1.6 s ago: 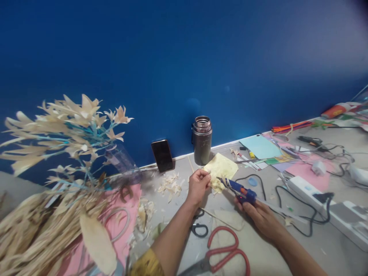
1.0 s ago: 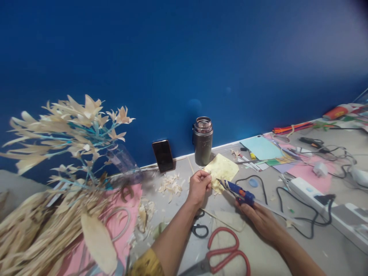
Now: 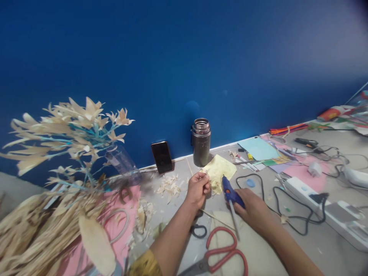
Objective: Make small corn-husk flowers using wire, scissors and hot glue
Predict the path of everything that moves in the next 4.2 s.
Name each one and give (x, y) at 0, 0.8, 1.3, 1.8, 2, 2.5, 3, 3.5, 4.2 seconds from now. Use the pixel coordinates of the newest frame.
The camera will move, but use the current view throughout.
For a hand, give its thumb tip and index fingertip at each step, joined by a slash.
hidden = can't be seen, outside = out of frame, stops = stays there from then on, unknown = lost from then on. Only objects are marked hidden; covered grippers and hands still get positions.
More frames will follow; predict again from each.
blue hot glue gun: (231, 194) (230, 204) stops
small corn-husk flower: (209, 179) (214, 181) (225, 182) (224, 183) (224, 183) (221, 180) (220, 183) (222, 183) (223, 186)
left hand: (212, 175)/(205, 178) (219, 177)/(211, 181) (227, 184)/(222, 187) (227, 184)/(223, 186) (226, 184)/(222, 185) (223, 181)/(218, 184) (221, 182)/(217, 184) (223, 185)/(221, 185) (224, 189)/(219, 189)
right hand: (234, 202)/(231, 198) (222, 181)/(219, 184) (227, 175)/(226, 178) (225, 177)/(224, 180) (224, 177)/(224, 181) (224, 179)/(224, 178) (224, 183)/(224, 185) stops

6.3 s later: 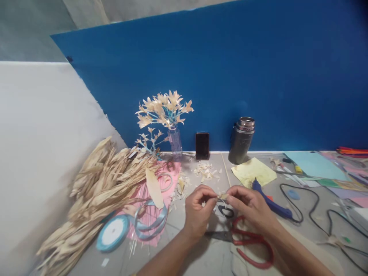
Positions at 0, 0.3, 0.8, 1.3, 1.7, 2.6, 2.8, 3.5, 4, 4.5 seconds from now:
small corn-husk flower: (222, 198) (226, 197) (238, 194) (226, 201) (223, 199) (223, 201) (223, 199) (224, 201) (223, 201) (225, 203)
left hand: (217, 198)/(217, 199) (229, 209)/(221, 190) (204, 183)/(203, 196) (223, 202)/(225, 205) (224, 200)/(222, 205) (225, 201)/(223, 210) (227, 202)/(224, 211) (224, 204)/(221, 207) (227, 203)/(225, 210) (224, 206)/(226, 209)
right hand: (226, 195)/(227, 203) (230, 191)/(232, 199) (239, 190)/(240, 197) (228, 197)/(231, 205) (228, 198)/(229, 206) (225, 205)/(230, 208) (226, 206)/(231, 208) (224, 205)/(228, 208) (226, 205)/(228, 210) (229, 204)/(229, 206)

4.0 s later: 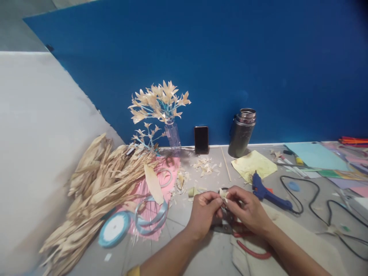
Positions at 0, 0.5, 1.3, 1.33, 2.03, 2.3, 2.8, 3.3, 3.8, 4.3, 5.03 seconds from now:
small corn-husk flower: (223, 195) (225, 198) (221, 193) (220, 193) (185, 172) (182, 171) (178, 171) (177, 170) (206, 182) (221, 185) (225, 198)
small corn-husk petal: hidden hidden hidden hidden hidden hidden hidden (201, 167) (216, 187) (227, 187) (228, 203)
left hand: (227, 198)/(225, 205) (224, 201)/(226, 204) (223, 196)/(219, 199) (222, 195)/(219, 199) (189, 176)/(186, 181) (184, 174)/(183, 181) (183, 174)/(183, 182) (182, 174)/(183, 179) (207, 179)/(205, 187) (224, 185)/(219, 190) (228, 200)/(222, 201)
right hand: (226, 200)/(228, 205) (229, 198)/(229, 201) (230, 191)/(227, 195) (230, 189)/(228, 194) (239, 170)/(242, 182) (222, 175)/(220, 180) (207, 170)/(207, 174) (204, 164)/(205, 166) (225, 188)/(216, 189) (226, 193)/(227, 194) (231, 209)/(231, 213)

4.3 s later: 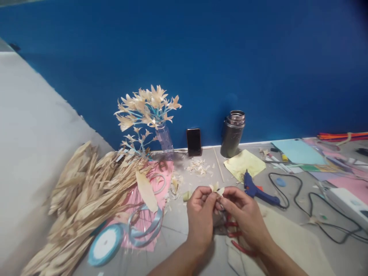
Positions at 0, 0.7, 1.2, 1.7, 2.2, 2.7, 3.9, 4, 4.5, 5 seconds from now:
blue hot glue gun: (256, 192) (256, 192) (256, 192) (253, 188) (262, 183) hidden (262, 179) stops
small corn-husk flower: (215, 189) (220, 202) (221, 187) (228, 160) (230, 163) (234, 164) (236, 167) stops
small corn-husk petal: (221, 192) (222, 206) hidden hidden hidden hidden hidden hidden hidden hidden
left hand: (218, 190)/(213, 195) (222, 204)/(216, 205) (223, 187)/(219, 189) (233, 158)/(227, 160) (235, 163)/(230, 164) (236, 160)/(232, 163) stops
right hand: (220, 198)/(222, 198) (225, 212)/(226, 216) (232, 197)/(235, 206) (266, 198)/(256, 186) (265, 190)/(261, 184) unknown

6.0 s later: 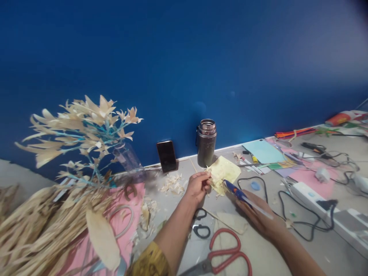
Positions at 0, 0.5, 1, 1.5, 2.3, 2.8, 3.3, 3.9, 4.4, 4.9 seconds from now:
blue hot glue gun: (236, 192) (234, 196) (239, 206) stops
small corn-husk flower: (211, 176) (213, 175) (232, 183) (238, 187) (236, 185) (242, 191) (242, 189) (241, 192) stops
small corn-husk petal: hidden hidden hidden hidden hidden hidden (248, 191) (247, 196) (244, 198) (243, 195)
left hand: (213, 174)/(210, 175) (214, 174)/(210, 174) (232, 181)/(230, 184) (239, 187)/(233, 189) (235, 188)/(237, 189) (242, 191)/(235, 188) (244, 193)/(241, 189) (241, 191)/(236, 191) stops
right hand: (238, 202)/(232, 196) (236, 203)/(233, 199) (242, 187)/(237, 187) (246, 191)/(240, 192) (269, 193)/(263, 193) (260, 198)/(253, 199) (253, 191)/(247, 196) (252, 195)/(248, 196) (252, 196)/(251, 197) (253, 195)/(247, 198)

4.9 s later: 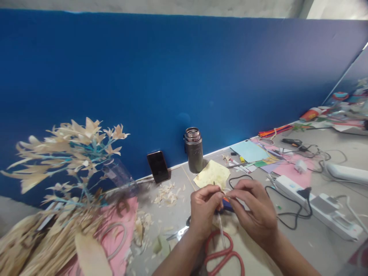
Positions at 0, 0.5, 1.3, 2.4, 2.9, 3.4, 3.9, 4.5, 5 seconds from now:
small corn-husk flower: (223, 194) (223, 195) (225, 200) (230, 225) (218, 239) (210, 244) (209, 235) (207, 232) (205, 228)
left hand: (224, 193)/(222, 194) (223, 192)/(224, 197) (228, 199)/(223, 200) (230, 229)/(225, 226) (219, 245)/(214, 244) (211, 255)/(203, 247) (210, 245)/(202, 237) (209, 239)/(202, 236) (202, 230)/(205, 229)
right hand: (233, 193)/(227, 197) (234, 197)/(232, 194) (237, 199)/(232, 202) (229, 220)/(231, 225) (219, 230)/(221, 237) (208, 237)/(211, 243) (215, 238)/(212, 247) (214, 235)/(211, 247) (212, 233)/(207, 238)

